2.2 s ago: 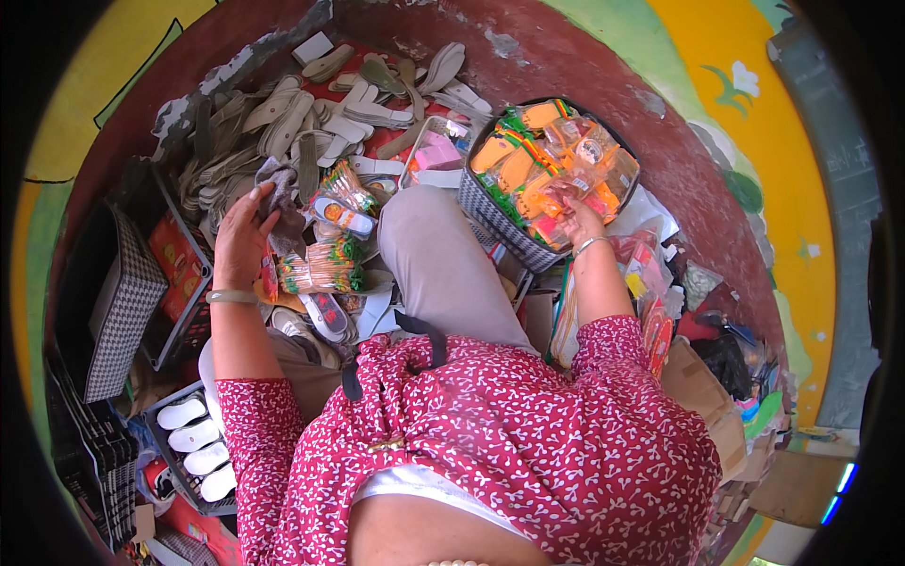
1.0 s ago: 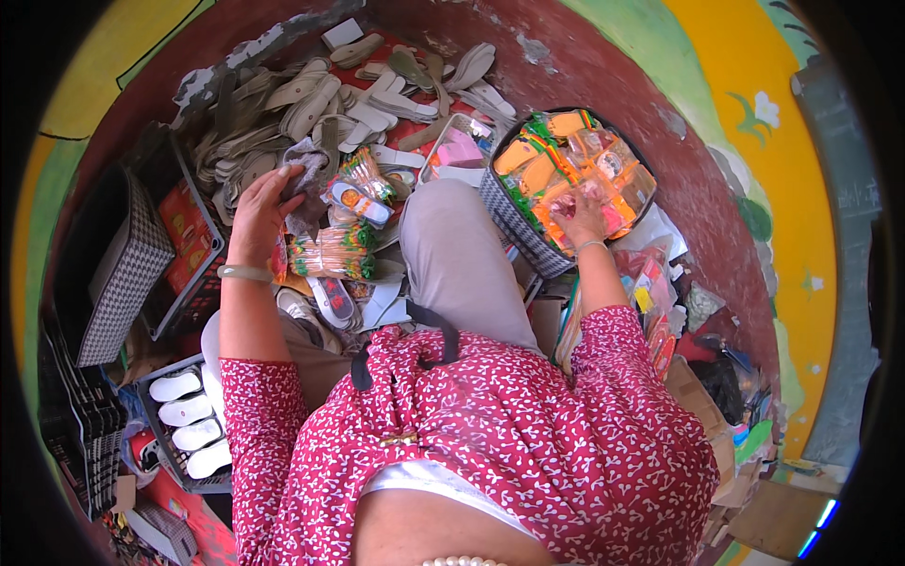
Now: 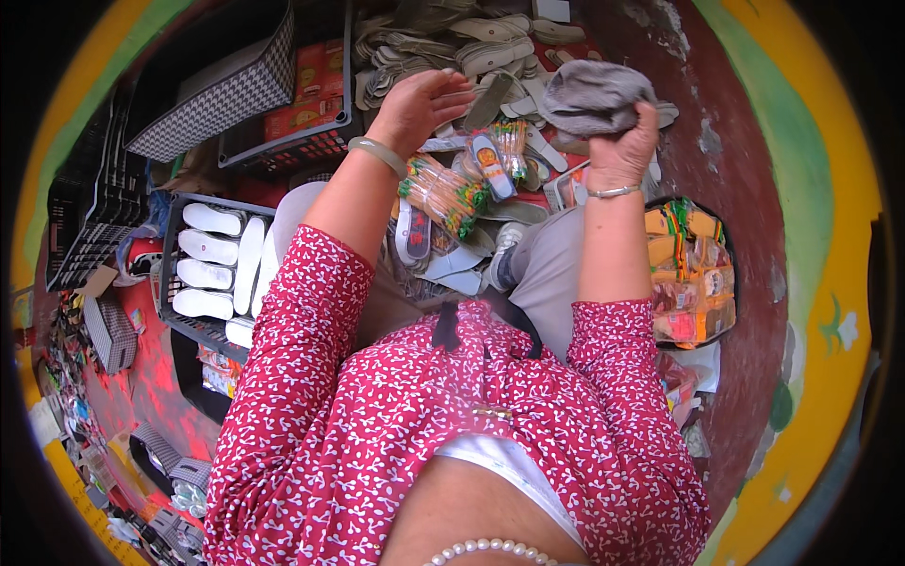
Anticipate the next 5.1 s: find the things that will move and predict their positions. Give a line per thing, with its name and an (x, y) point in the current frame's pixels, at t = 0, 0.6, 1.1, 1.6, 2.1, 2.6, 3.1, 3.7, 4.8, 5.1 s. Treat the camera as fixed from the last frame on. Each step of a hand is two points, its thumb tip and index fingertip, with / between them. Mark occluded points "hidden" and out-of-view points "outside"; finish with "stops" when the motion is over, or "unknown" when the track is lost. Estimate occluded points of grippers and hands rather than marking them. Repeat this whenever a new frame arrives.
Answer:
gray cloth: (594, 96) (601, 131) (587, 128) (575, 125) (517, 124) (502, 134) (375, 91) (521, 85) (335, 127) (411, 62)
white insoles in orange-trimmed clear packet: (447, 143) (447, 143) (440, 138) (442, 89) (458, 97) (447, 123) (391, 46) (402, 37) (340, 70) (400, 60)
left hand: (445, 70)/(462, 77) (421, 170)/(422, 160) (437, 146)/(437, 147) (415, 103)/(427, 101) (444, 98)/(408, 43) (438, 90)/(469, 82) (353, 39)/(406, 17) (416, 87)/(440, 19) (324, 48)/(355, 19) (395, 50)/(426, 40)
right hand: (642, 97)/(627, 78) (642, 104)/(605, 81) unknown

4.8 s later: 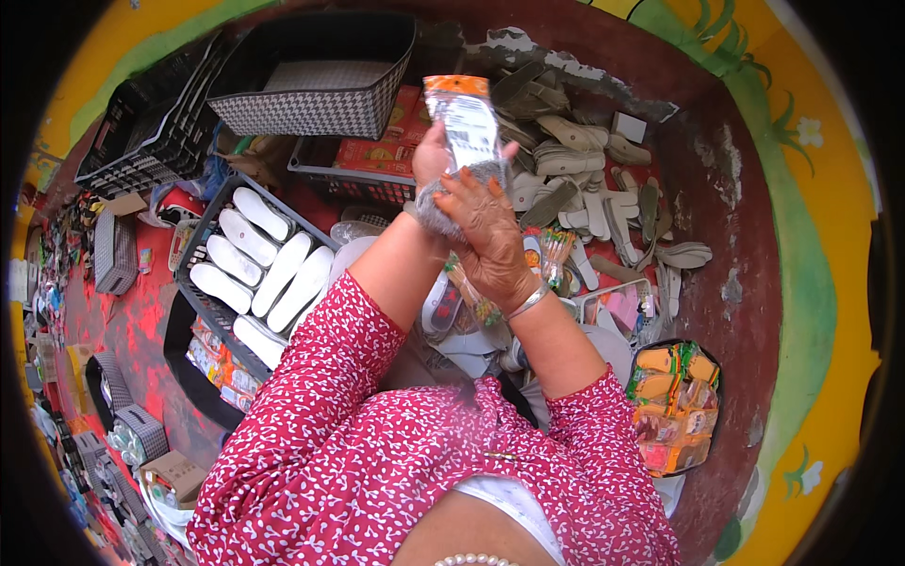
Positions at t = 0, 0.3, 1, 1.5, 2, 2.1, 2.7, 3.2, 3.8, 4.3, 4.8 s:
gray cloth: (441, 209) (522, 174) (648, 200) (616, 187) (544, 178) (549, 174) (552, 168) (576, 166) (595, 199) (584, 184) (539, 206)
white insoles in orange-trimmed clear packet: (470, 163) (524, 188) (514, 184) (542, 187) (539, 203) (533, 201) (528, 206) (523, 240) (520, 213) (515, 223) (495, 172)
left hand: (444, 117)/(480, 102) (509, 152)/(535, 152) (498, 140)/(544, 147) (538, 167)/(546, 155) (534, 160)/(554, 158) (529, 154)/(561, 152) (524, 156)/(559, 150) (567, 229)/(582, 179) (529, 195)/(548, 147) (532, 191)/(552, 146) (488, 139)/(489, 85)
right hand: (451, 232)/(439, 196) (547, 175)/(541, 148) (677, 199)/(667, 187) (662, 192)/(636, 162) (536, 210)/(544, 189) (539, 208)/(551, 183) (534, 203)/(556, 159) (579, 180)/(589, 155) (623, 181)/(608, 170) (595, 170)/(589, 158) (581, 180)/(536, 169)

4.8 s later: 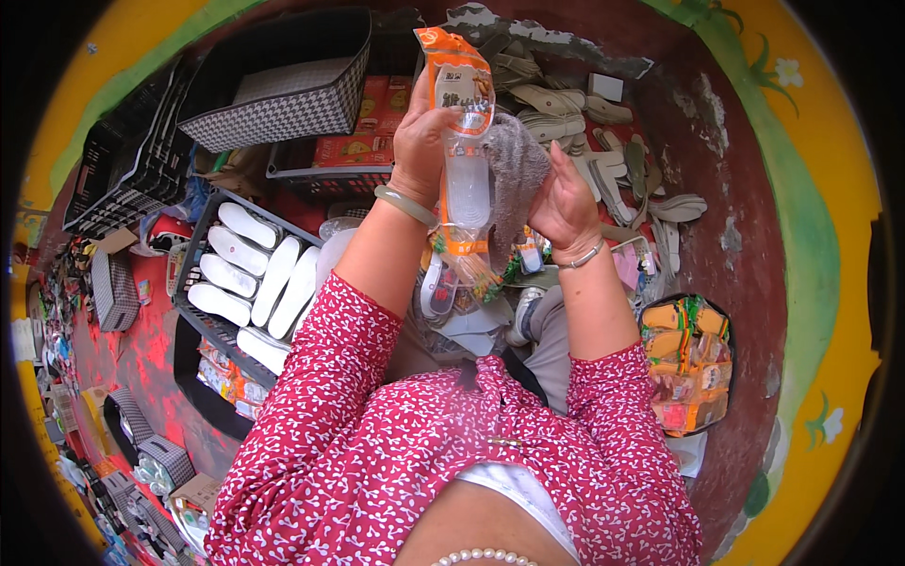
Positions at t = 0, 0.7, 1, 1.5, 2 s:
gray cloth: (515, 173) (540, 171) (528, 177) (532, 176) (524, 174)
white insoles in orange-trimmed clear packet: (464, 144) (508, 145) (484, 136) (483, 110) (473, 102)
left hand: (451, 112)/(444, 59) (511, 128)/(524, 132) (481, 112)/(493, 112) (493, 111)/(507, 111) (493, 122)/(503, 122)
right hand: (555, 141)/(506, 136) (525, 163)/(522, 143) (513, 174)/(506, 157) (524, 165)/(520, 145) (514, 174)/(505, 154)

